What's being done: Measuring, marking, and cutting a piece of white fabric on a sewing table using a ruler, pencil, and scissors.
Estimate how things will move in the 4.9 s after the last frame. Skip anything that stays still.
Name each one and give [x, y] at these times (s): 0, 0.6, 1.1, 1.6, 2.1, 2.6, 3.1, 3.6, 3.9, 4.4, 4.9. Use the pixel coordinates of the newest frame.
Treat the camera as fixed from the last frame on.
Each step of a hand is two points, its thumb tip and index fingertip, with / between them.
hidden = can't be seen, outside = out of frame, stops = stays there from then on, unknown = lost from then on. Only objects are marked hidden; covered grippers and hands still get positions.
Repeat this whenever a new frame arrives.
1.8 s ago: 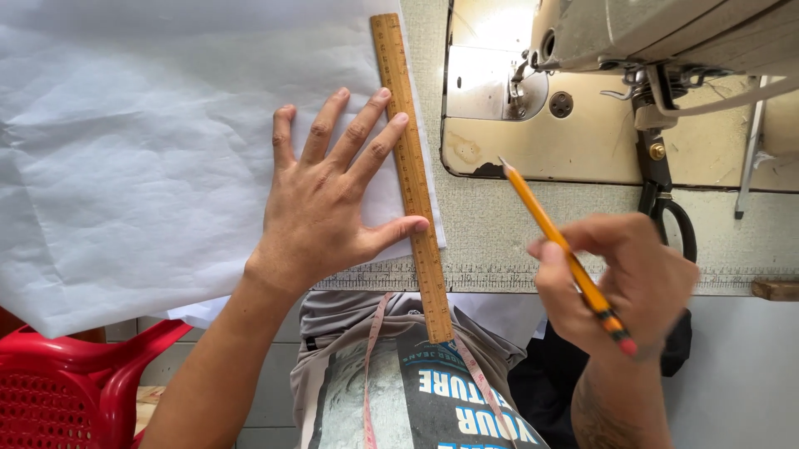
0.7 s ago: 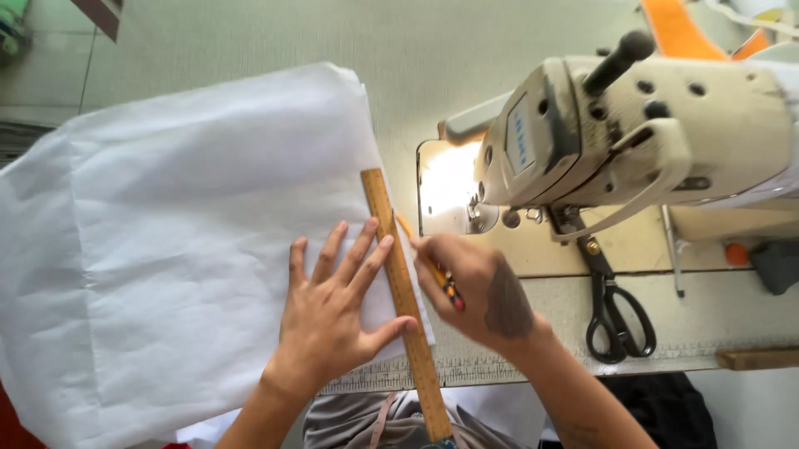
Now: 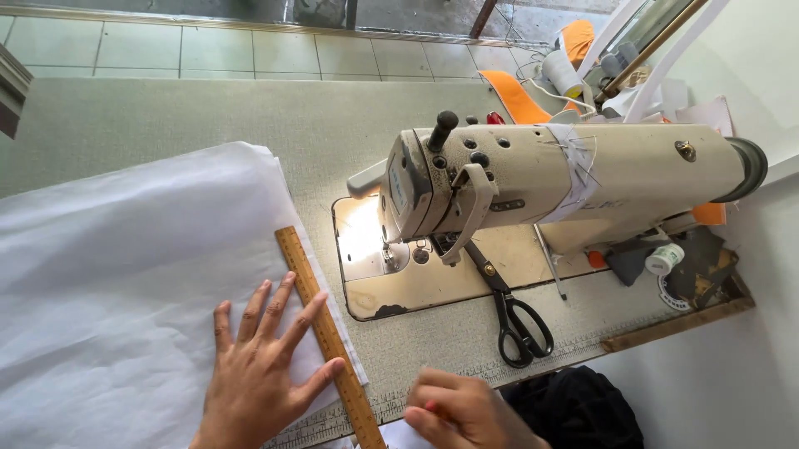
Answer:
wooden ruler: [328, 339] [320, 302] [252, 297] [114, 400] [189, 392] [203, 391] [206, 386] [202, 377] [205, 376] [179, 386] [195, 374]
yellow pencil: [431, 407] [392, 370] [395, 365] [390, 367] [386, 366] [380, 368] [390, 364] [378, 338] [380, 332] [368, 336] [378, 324]
left hand: [343, 366]/[326, 294] [342, 305]/[299, 268] [263, 309]/[260, 250] [112, 415]/[112, 382] [181, 407]/[182, 378] [139, 418]/[151, 415] [135, 422]/[145, 403] [131, 413]/[148, 397] [84, 437]/[92, 430] [63, 433]/[70, 426] [73, 444]/[69, 437]
right hand: [409, 418]/[422, 431] [364, 369]/[341, 336] [368, 359]/[346, 338] [373, 355]/[344, 337] [368, 345]/[344, 332] [370, 347]/[340, 336] [388, 351]/[345, 328] [369, 328]/[329, 303] [373, 326]/[335, 301] [370, 333]/[318, 301] [370, 323]/[329, 296]

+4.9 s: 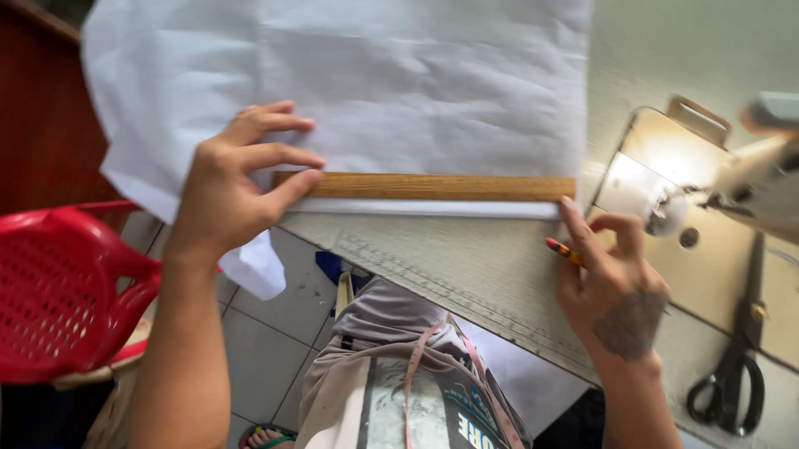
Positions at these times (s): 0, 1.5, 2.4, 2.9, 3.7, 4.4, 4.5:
wooden ruler: [418, 186] [387, 191] [332, 205] [411, 119] [449, 100] [461, 99] [460, 100]
yellow pencil: [593, 266] [381, 256] [512, 243] [534, 227] stops
white fabric: [337, 81] [337, 81] [335, 175] [353, 179] stops
left hand: [318, 175]/[320, 167] [323, 178]/[306, 187] [183, 180]/[214, 148] [318, 112]/[336, 88] [363, 94]/[380, 73] [361, 91]/[378, 79] [354, 93]/[376, 77]
right hand: [577, 256]/[567, 202] [306, 265]/[319, 273] [476, 232]/[460, 213] [506, 213]/[519, 176] [501, 215]/[512, 178] stops

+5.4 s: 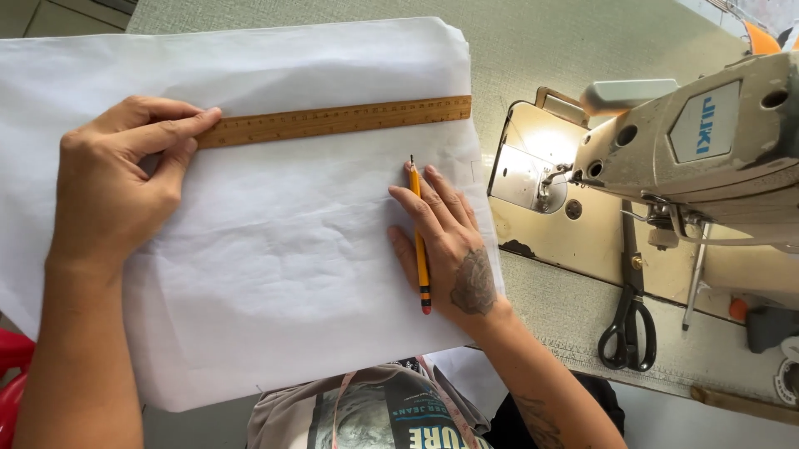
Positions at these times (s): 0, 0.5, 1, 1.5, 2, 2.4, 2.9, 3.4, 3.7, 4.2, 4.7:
wooden ruler: [312, 122] [318, 128] [319, 121] [307, 123] [273, 42] [271, 36] [294, 54] [319, 56] [326, 55] stops
yellow pencil: [419, 237] [440, 245] [311, 164] [323, 160] [351, 230] [431, 135] [429, 137] [422, 152] [422, 145] [422, 143] [435, 139]
left hand: [187, 130]/[214, 113] [195, 137]/[216, 117] [198, 132]/[216, 113] [193, 136]/[214, 132] [154, 69]/[180, 44] [123, 60]/[149, 40] [167, 53]/[190, 37] [193, 47]/[214, 25] [200, 50]/[221, 27] [204, 51]/[213, 25] [207, 58]/[210, 33]
right hand: [394, 227]/[394, 191] [412, 230]/[413, 173] [248, 164]/[266, 161] [244, 155]/[252, 144] [309, 212]/[296, 176] [400, 109]/[426, 76] [405, 108]/[439, 78] [416, 118]/[418, 88] [412, 119]/[420, 85] [411, 118]/[420, 84] [418, 119]/[423, 86]

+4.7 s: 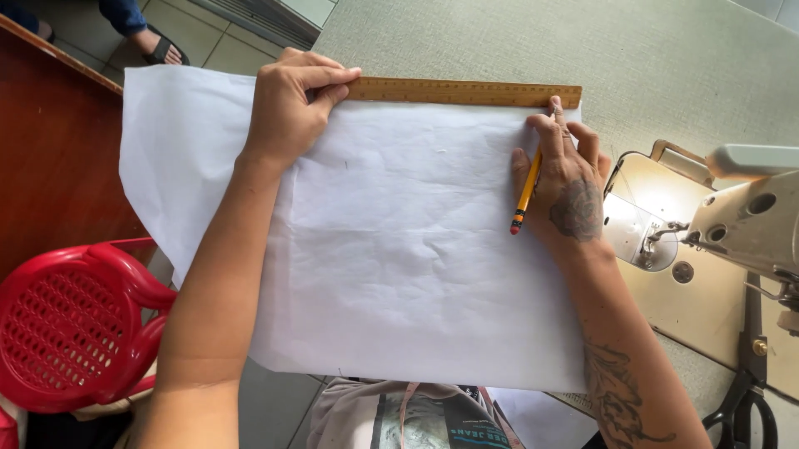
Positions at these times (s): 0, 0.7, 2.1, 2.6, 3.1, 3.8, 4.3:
wooden ruler: [447, 92] [427, 95] hidden [300, 119] [372, 107] [404, 149] [403, 145]
yellow pencil: [533, 175] [516, 163] [492, 204] [453, 215] [499, 162] [521, 166] [504, 162]
white fabric: [362, 224] [362, 224] [305, 150] [289, 165] [312, 160] [319, 172] [319, 172]
right hand: [519, 155]/[529, 125] [464, 125]/[449, 98] [446, 189]/[446, 153] [416, 202]/[415, 174] [457, 157]/[453, 128] [474, 160]/[477, 132] [467, 128]/[446, 113]

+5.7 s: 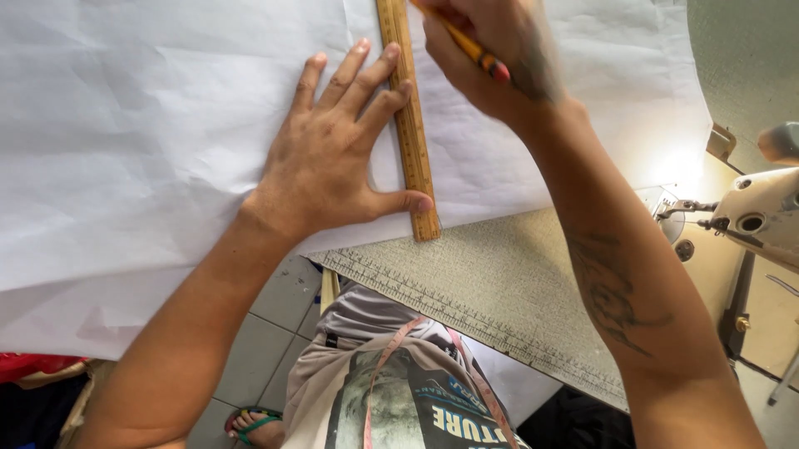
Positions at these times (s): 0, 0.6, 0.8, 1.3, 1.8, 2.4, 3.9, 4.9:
wooden ruler: [403, 94] [398, 125] [386, 90] [389, 55] [392, 68] [386, 48] [297, 78] [288, 72]
yellow pencil: [459, 37] [527, 220] [508, 207] [512, 201] [451, 117] outside outside [793, 357]
white fabric: [312, 112] [312, 112] [312, 112] [312, 112] [312, 112] [312, 112] [365, 75] [285, 135]
black tailor scissors: [734, 334] [734, 334] [734, 334] [734, 334] [734, 334] [734, 334] [734, 334] [568, 362]
left hand: [435, 209]/[408, 91] [427, 250]/[404, 128] [421, 211]/[393, 89] [415, 163]/[390, 53] [412, 164]/[389, 56] [416, 163]/[401, 44] [385, 152]/[345, 75] [374, 110]/[345, 34]
right hand: [442, 18]/[455, 31] [487, 211]/[465, 173] [475, 197]/[461, 161] [490, 184]/[470, 150] [437, 115]/[435, 90] outside [783, 368]/outside [576, 414]/[565, 400]

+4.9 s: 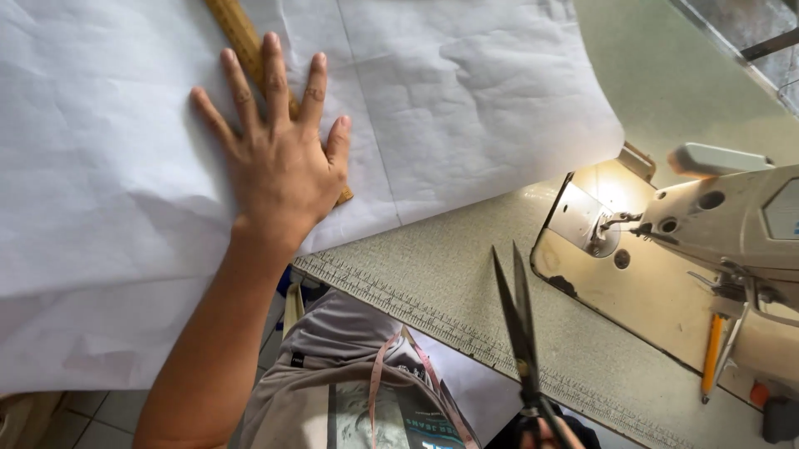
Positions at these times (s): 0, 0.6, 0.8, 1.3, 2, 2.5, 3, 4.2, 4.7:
wooden ruler: [268, 81] [290, 102] [292, 101] [281, 85] [287, 82] [293, 89] [299, 96] [310, 101] [308, 106]
white fabric: [262, 137] [274, 152] [280, 152] [267, 142] [266, 137] [279, 135] [285, 133] [303, 132] [300, 135]
black tailor scissors: [529, 374] [431, 321] [428, 316] [419, 301] [410, 279] [406, 252] [403, 227] [406, 163] [404, 158]
left hand: [347, 119]/[323, 52] [354, 129]/[334, 65] [355, 130]/[335, 67] [345, 143]/[339, 75] [345, 155]/[344, 89] [346, 156]/[349, 95] [348, 160]/[351, 97] [348, 166]/[357, 103] [346, 171]/[354, 108]
right hand: [539, 427]/[528, 414] [439, 403]/[437, 380] [432, 400]/[433, 378] [417, 388]/[418, 368] [401, 358]/[406, 351] [394, 323]/[404, 322] [386, 293]/[402, 294] [394, 203]/[401, 225] [387, 196]/[398, 218]

